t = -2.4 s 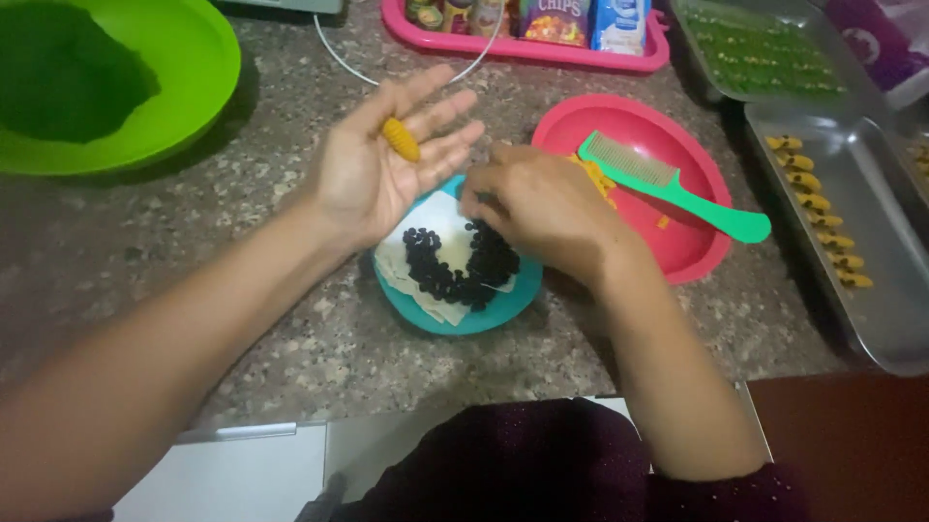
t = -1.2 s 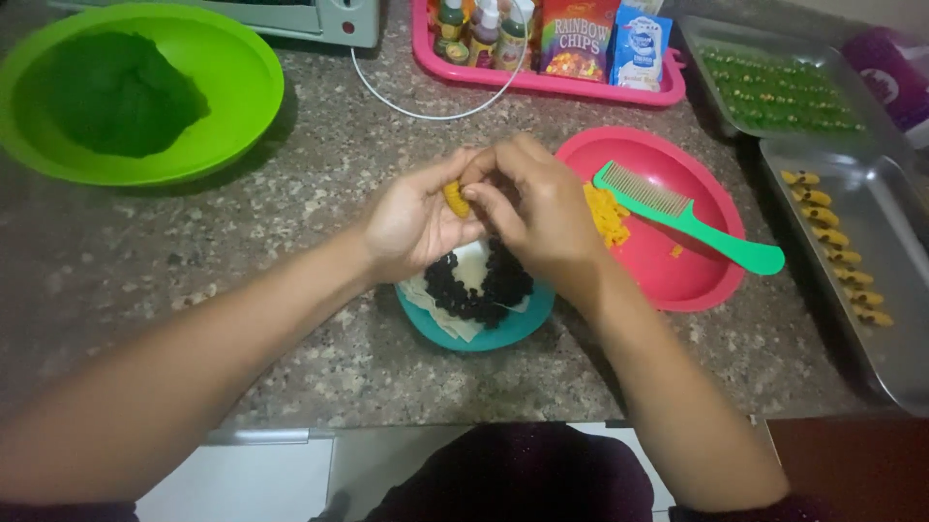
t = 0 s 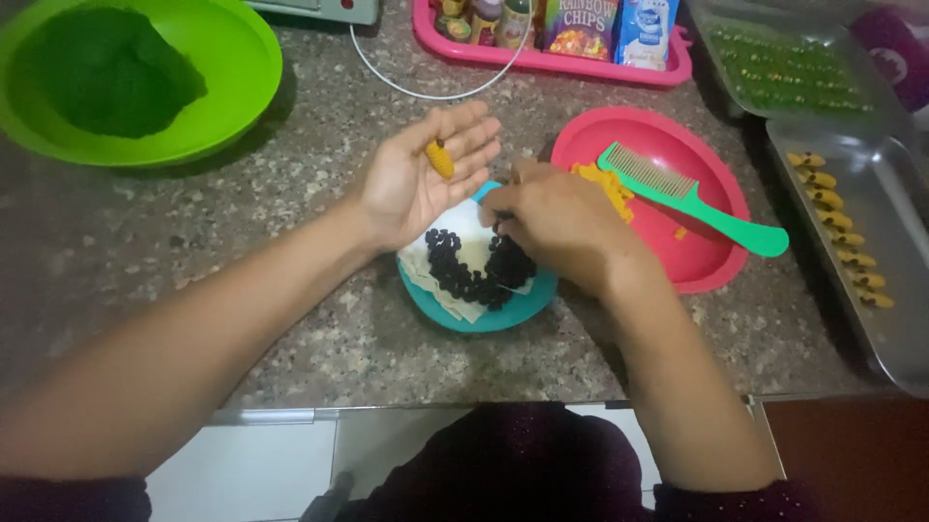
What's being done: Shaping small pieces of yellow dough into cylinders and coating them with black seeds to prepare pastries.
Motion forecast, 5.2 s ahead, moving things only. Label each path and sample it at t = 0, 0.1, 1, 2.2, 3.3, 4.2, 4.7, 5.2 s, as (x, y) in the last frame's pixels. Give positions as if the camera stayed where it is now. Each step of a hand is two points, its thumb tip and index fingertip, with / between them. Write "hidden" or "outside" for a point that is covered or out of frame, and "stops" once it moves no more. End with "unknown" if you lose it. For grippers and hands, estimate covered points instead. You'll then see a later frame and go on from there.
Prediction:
ridged yellow dough cylinder: (440, 160) (441, 160) (446, 166) (448, 164) (926, 307) (877, 310) stops
left hand: (440, 108)/(483, 104) (439, 108)/(485, 105) (444, 120)/(483, 106) (446, 125)/(492, 96) (452, 117)/(497, 107) (442, 115)/(511, 113) stops
right hand: (503, 226)/(494, 227) (505, 232)/(500, 226) (457, 180)/(458, 169) (442, 187)/(462, 153) (924, 311)/(927, 308) (642, 236)/(681, 233) (600, 204)/(612, 207) (642, 205)/(629, 197)

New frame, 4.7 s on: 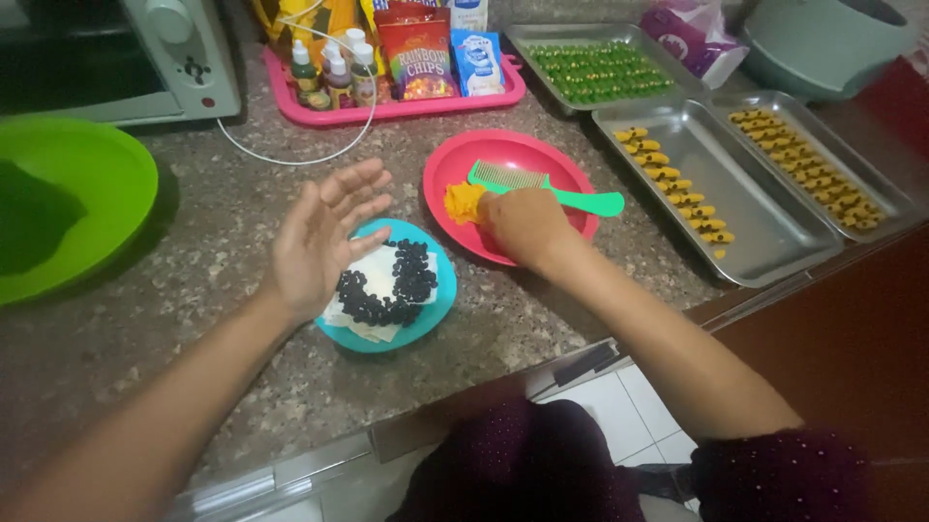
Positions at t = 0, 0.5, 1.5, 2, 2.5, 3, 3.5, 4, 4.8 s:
small lump of yellow dough: hidden (516, 200) (475, 101) (460, 149) (439, 156) (442, 158) (462, 148) (457, 163) (449, 155)
left hand: (309, 180)/(377, 160) (308, 177)/(376, 161) (390, 163)/(400, 146) (444, 144)/(447, 134) (437, 157)/(432, 142) (437, 152)/(439, 143) (441, 158)/(449, 147) (447, 161)/(449, 142) (456, 161)/(451, 144)
right hand: (489, 214)/(501, 214) (515, 206)/(505, 202) (477, 115)/(459, 78) (448, 157)/(447, 131) (442, 180)/(436, 137) (445, 176)/(441, 139) (460, 149)/(463, 137) (452, 169)/(460, 153) (450, 165)/(455, 151)

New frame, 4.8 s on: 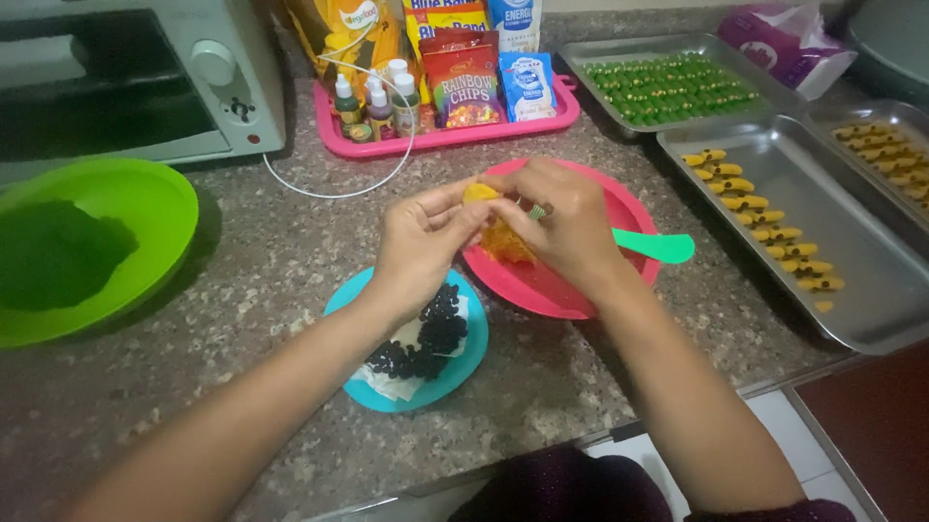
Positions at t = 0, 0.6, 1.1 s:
left hand: (488, 201)/(486, 181) (480, 198)/(486, 183) (459, 193)/(491, 186)

